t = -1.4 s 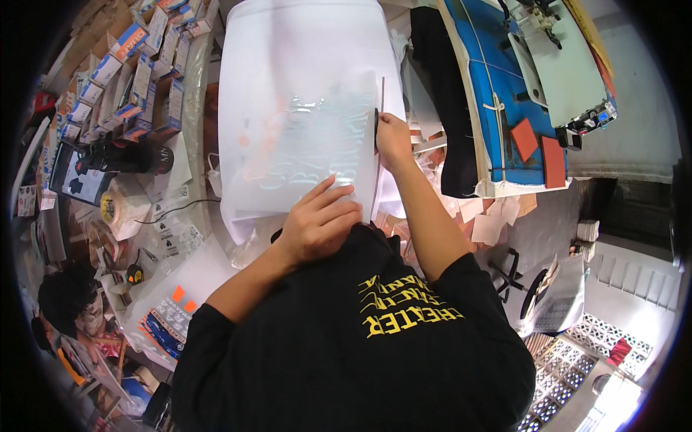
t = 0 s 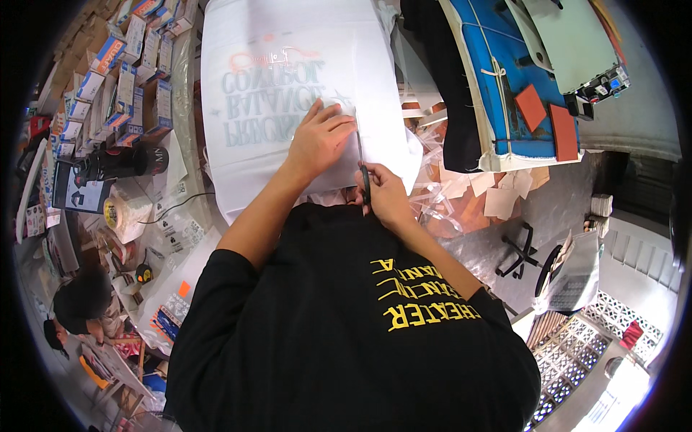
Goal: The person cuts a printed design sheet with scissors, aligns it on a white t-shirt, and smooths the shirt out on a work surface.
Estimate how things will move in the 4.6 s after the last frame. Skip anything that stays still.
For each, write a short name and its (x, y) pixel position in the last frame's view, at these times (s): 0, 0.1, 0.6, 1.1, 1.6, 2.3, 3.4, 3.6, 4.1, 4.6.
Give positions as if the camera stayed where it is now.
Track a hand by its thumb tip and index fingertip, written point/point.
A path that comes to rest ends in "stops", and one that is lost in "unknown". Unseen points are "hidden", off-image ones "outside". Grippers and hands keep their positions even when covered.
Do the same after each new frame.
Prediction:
black-handled scissors: (362, 166) (363, 154) (367, 124) (409, 107) (382, 165) (354, 167) (357, 167) stops
clear printed design sheet: (281, 95) (283, 98) (281, 112) (282, 125) (273, 97) (279, 109) (278, 116) stops
left hand: (345, 134)/(352, 126) (346, 137)/(354, 130) (351, 149)/(359, 141) (310, 154)/(283, 130) (293, 128)/(288, 95) (324, 166)/(339, 150) (320, 171)/(337, 154) (321, 171)/(338, 153) (321, 175)/(337, 158) (318, 174)/(335, 159)
right hand: (355, 172)/(356, 167) (356, 158)/(356, 157) (365, 129)/(357, 129) (401, 110)/(401, 109) (379, 179)/(379, 165) (345, 179)/(351, 169) (348, 176)/(353, 169) (351, 177)/(353, 170) (351, 174)/(353, 166) (358, 175)/(356, 168)

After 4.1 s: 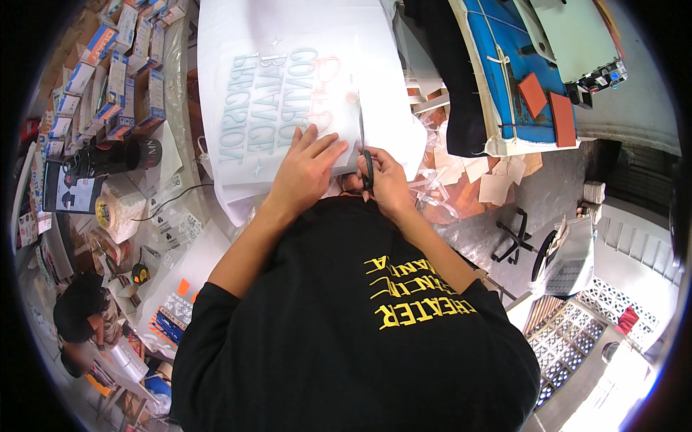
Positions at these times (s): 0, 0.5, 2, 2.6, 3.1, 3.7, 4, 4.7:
black-handled scissors: (364, 149) (367, 149) (363, 144) (363, 146) (363, 140) (365, 102) (373, 106) (447, 153)
clear printed design sheet: (281, 102) (281, 101) (281, 101) (282, 101) (285, 105) (288, 124) (284, 115) (288, 43)
left hand: (327, 160)/(344, 143) (324, 160)/(341, 143) (320, 160)/(340, 142) (318, 161)/(339, 144) (319, 165)/(340, 146) (317, 187)/(339, 163) (281, 166)/(288, 140) (293, 112)/(308, 107)
right hand: (358, 159)/(358, 152) (365, 160)/(361, 153) (355, 153)/(357, 147) (356, 156)/(358, 149) (353, 149)/(357, 145) (363, 112)/(355, 110) (369, 112)/(370, 113) (438, 169)/(444, 152)

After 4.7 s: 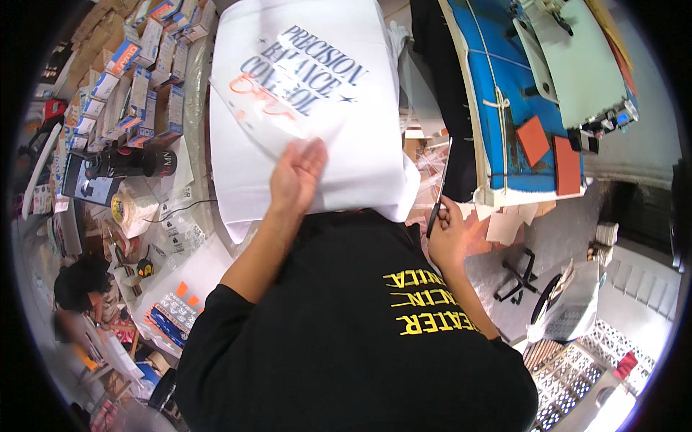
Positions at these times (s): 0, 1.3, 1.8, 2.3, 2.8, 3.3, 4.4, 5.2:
clear printed design sheet: (294, 79) (293, 77) (295, 74) (295, 70) (297, 67) (296, 60) (295, 52) (294, 51)
left hand: (293, 146)/(309, 142) (263, 139)/(260, 116) (267, 138)/(269, 116) (264, 132)/(264, 110) (255, 131)/(253, 109) (257, 126)/(252, 102) (255, 113)/(244, 94) (252, 112)/(244, 94)
right hand: (428, 214)/(436, 197) (355, 134)/(358, 110) (317, 149)/(316, 122) (346, 124)/(350, 102) (356, 120)/(361, 98) (357, 113)/(362, 90) (358, 102)/(365, 82) (358, 102)/(366, 82)

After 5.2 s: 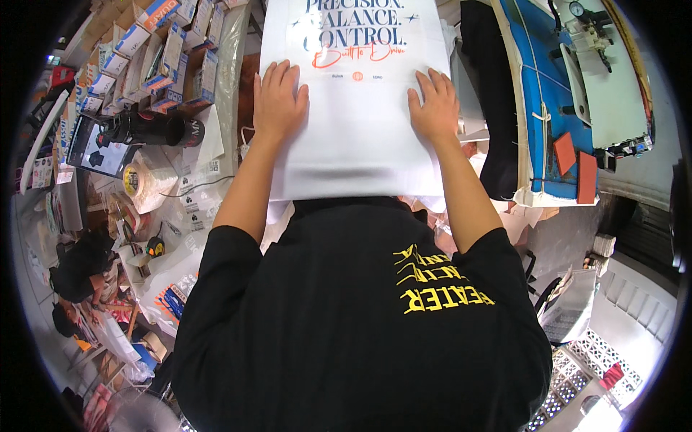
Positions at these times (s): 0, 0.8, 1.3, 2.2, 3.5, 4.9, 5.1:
clear printed design sheet: (355, 32) (354, 71) (354, 59) (354, 36) hidden (353, 37) (354, 35)

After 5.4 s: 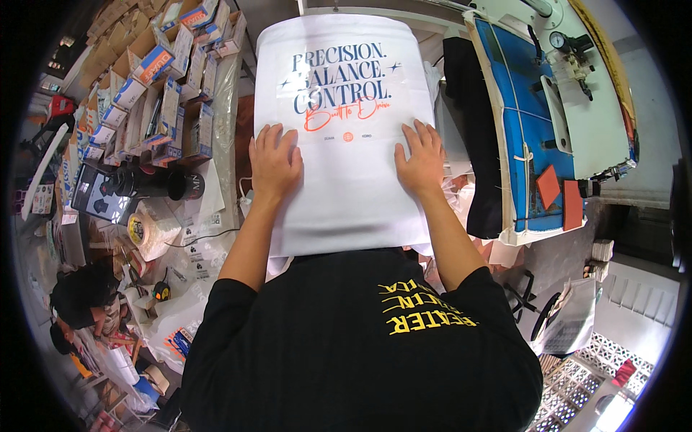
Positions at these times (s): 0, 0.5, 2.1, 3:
left hand: (295, 151)/(293, 133) (263, 115)/(262, 110) (188, 104)/(199, 89) (180, 104)/(195, 90)

